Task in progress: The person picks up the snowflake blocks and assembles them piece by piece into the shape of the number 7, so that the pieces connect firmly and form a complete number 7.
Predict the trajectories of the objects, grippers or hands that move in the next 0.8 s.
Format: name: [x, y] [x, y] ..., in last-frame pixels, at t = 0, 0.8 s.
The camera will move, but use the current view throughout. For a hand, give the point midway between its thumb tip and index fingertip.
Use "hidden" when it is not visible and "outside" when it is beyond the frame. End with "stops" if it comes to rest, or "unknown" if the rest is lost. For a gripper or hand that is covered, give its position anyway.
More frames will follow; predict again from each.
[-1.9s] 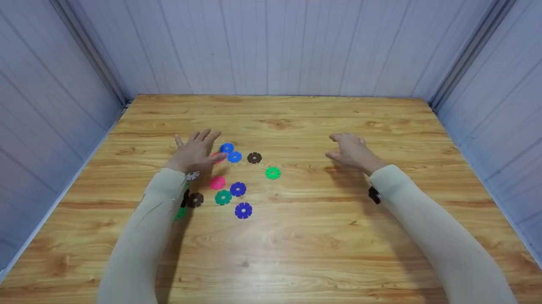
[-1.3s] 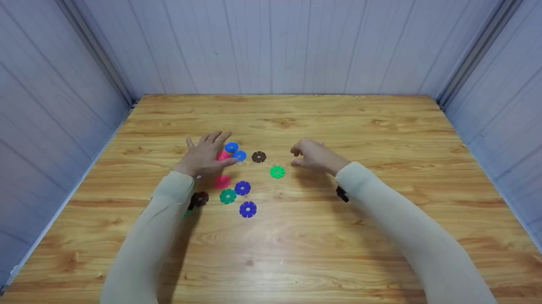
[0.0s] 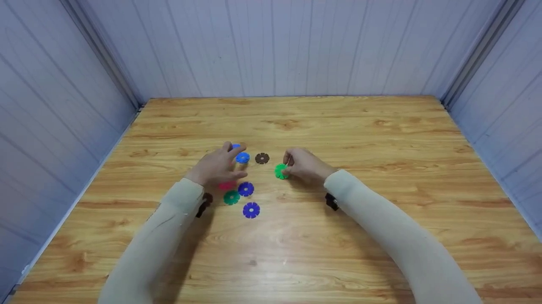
green snowflake block: [282, 171] [309, 163]
left hand: [244, 160] [246, 189]
right hand: [281, 167] [308, 158]

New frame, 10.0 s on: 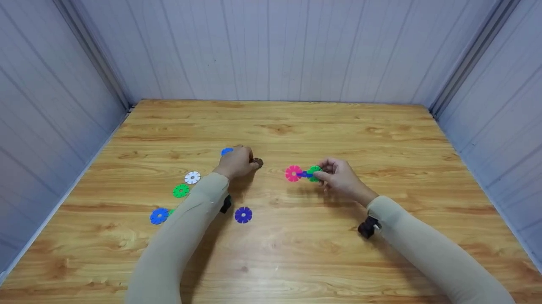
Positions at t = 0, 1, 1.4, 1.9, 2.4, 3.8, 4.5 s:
green snowflake block: [315, 174] [315, 173] [315, 172] [315, 172] [320, 170] [321, 145] [333, 145]
dark blue snowflake block: [305, 175] [305, 173] [305, 172] [305, 172] [310, 169] [315, 150] [327, 152]
pink snowflake block: [294, 173] [295, 172] [295, 171] [295, 170] [299, 169] [307, 158] [318, 160]
brown snowflake block: [257, 163] [262, 167] [270, 167] [279, 168] [284, 167] [298, 165] [311, 167]
left hand: [252, 163] [261, 167] [268, 168] [278, 169] [284, 169] [295, 165] [235, 157]
right hand: [311, 170] [312, 170] [312, 169] [312, 168] [316, 165] [307, 156] [318, 158]

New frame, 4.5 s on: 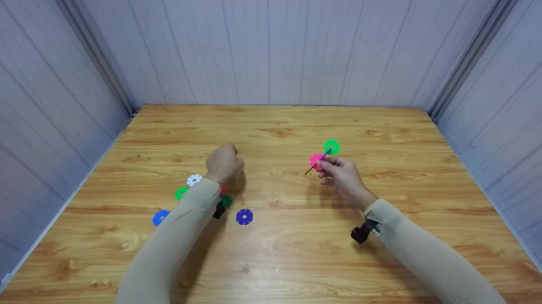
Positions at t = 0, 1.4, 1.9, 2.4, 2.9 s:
blue snowflake block: hidden [279, 173] [294, 178] [295, 178] [298, 175]
left hand: [236, 160] [274, 172] [289, 176] [289, 176] [292, 172]
right hand: [317, 160] [315, 162] [314, 165] stops

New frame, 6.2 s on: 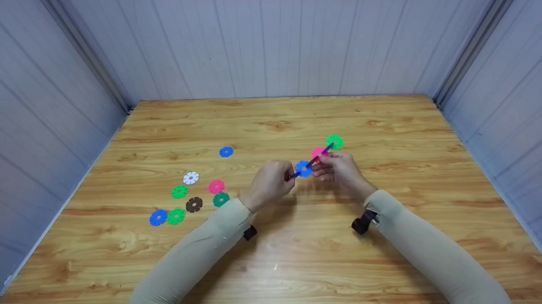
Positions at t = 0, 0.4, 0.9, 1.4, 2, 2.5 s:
green snowflake block: [335, 143] [335, 142] [335, 142] [333, 136] [331, 127] [335, 123]
dark blue snowflake block: [329, 148] [330, 148] [330, 148] [327, 142] [325, 134] [329, 129]
pink snowflake block: [319, 155] [320, 156] [321, 156] [318, 151] [317, 143] [321, 139]
brown snowflake block: [312, 162] [314, 164] [314, 163] [312, 158] [311, 149] [314, 146]
blue snowflake block: [304, 169] [305, 171] [306, 171] [304, 167] [303, 159] [307, 155]
dark blue snowflake block: [293, 176] [297, 177] [299, 176] [296, 173] [296, 166] [299, 162]
left hand: [290, 178] [292, 180] [293, 179] [292, 175] [244, 156] [220, 146]
right hand: [315, 157] [315, 158] [315, 158] [306, 162] [303, 157] [306, 153]

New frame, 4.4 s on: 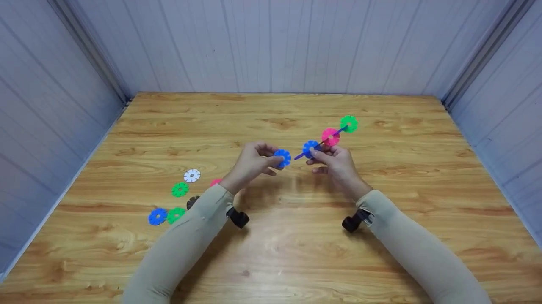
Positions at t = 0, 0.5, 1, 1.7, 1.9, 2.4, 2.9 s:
blue snowflake block: [282, 158] [286, 158] [288, 157] [290, 158] stops

